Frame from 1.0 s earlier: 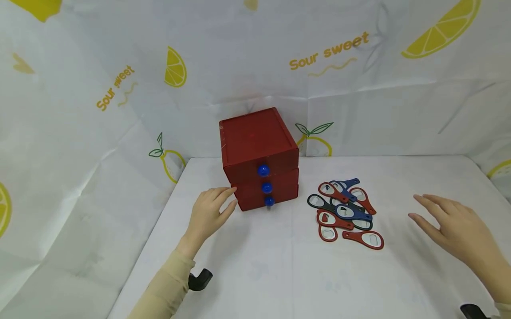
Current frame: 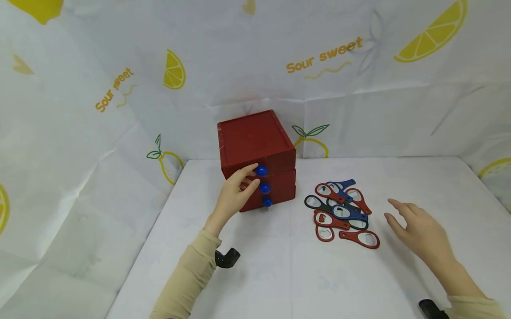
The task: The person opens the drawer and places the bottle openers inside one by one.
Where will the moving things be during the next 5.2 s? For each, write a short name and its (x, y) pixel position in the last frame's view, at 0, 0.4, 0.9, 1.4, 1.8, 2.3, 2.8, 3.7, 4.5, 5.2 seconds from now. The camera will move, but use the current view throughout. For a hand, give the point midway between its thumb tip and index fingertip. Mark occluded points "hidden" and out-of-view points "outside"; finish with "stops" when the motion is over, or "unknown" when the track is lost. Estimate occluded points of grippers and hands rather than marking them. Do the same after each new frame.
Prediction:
red drawer with blue knob: (260, 167) (260, 167) (260, 167) (260, 167) (260, 167) (260, 167) (259, 168) (260, 174) (265, 182) (267, 188)
left hand: (264, 174) (260, 176) (246, 171) (238, 162) (235, 155) stops
right hand: (397, 210) (374, 209) (329, 192) (295, 177) (276, 175) (268, 169) (267, 169) (267, 178) (274, 198) (279, 212)

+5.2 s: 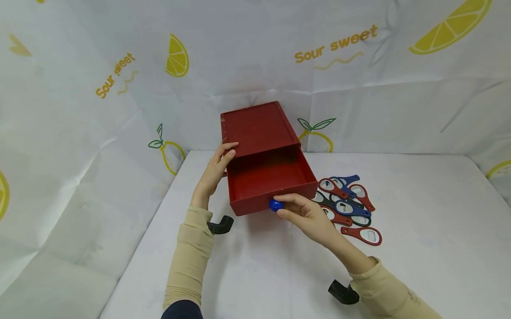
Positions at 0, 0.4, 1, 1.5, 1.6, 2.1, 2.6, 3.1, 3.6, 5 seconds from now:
blue bottle opener: hidden (347, 208) (347, 208) (347, 208) (347, 208) (349, 209) (352, 210) (355, 202) (354, 174) (266, 181)
right hand: (283, 208) (299, 203) (343, 199) (354, 205) (356, 207) (363, 213) (367, 215) (370, 206) (369, 183) (279, 179)

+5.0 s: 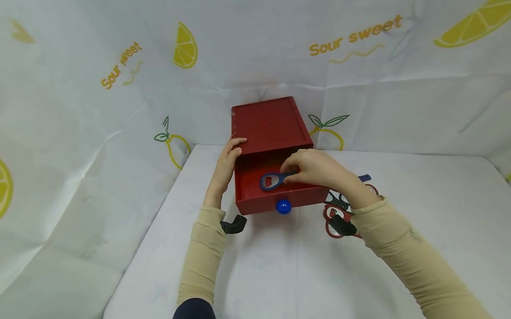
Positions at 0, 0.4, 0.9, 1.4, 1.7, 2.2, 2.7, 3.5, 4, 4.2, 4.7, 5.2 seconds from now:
red bottle opener: (373, 191) (373, 191) (373, 191) (373, 191) (373, 191) (373, 191) (373, 191) (376, 194) (377, 195) (383, 197) (385, 198) (394, 187)
right hand: (290, 178) (292, 178) (294, 163) (349, 165) (369, 182) (378, 209) (381, 209) (377, 212) (382, 208) (390, 204) (394, 204) (399, 193)

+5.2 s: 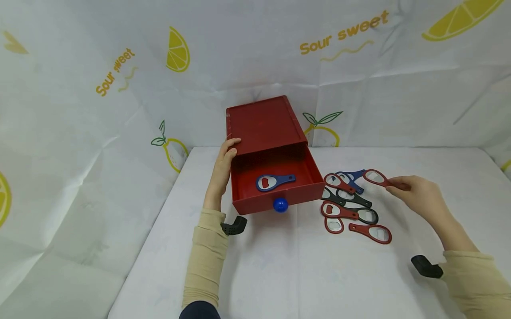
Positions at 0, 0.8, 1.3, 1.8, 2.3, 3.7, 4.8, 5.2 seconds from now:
red bottle opener: (383, 181) (347, 150) (304, 145) (275, 158) (267, 172) (270, 182) (269, 188) (269, 188)
right hand: (394, 187) (362, 157) (322, 151) (294, 163) (284, 174) (285, 175) (303, 165) (333, 170)

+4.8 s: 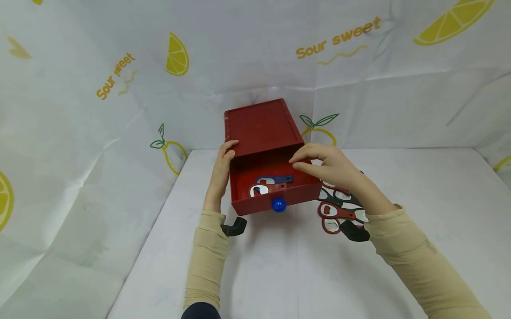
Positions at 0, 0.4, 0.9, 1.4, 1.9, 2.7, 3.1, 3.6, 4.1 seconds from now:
right hand: (299, 166) (329, 170) (358, 187) (367, 211) (371, 218) (370, 217) (369, 218) (369, 215) (380, 214)

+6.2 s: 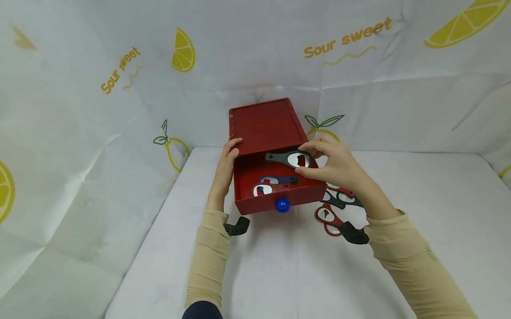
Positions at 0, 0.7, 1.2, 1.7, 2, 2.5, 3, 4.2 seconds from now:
black bottle opener: (290, 159) (278, 180) stops
right hand: (306, 162) (291, 179) (291, 180) (285, 172) (293, 162) (330, 162) (346, 196) (354, 237)

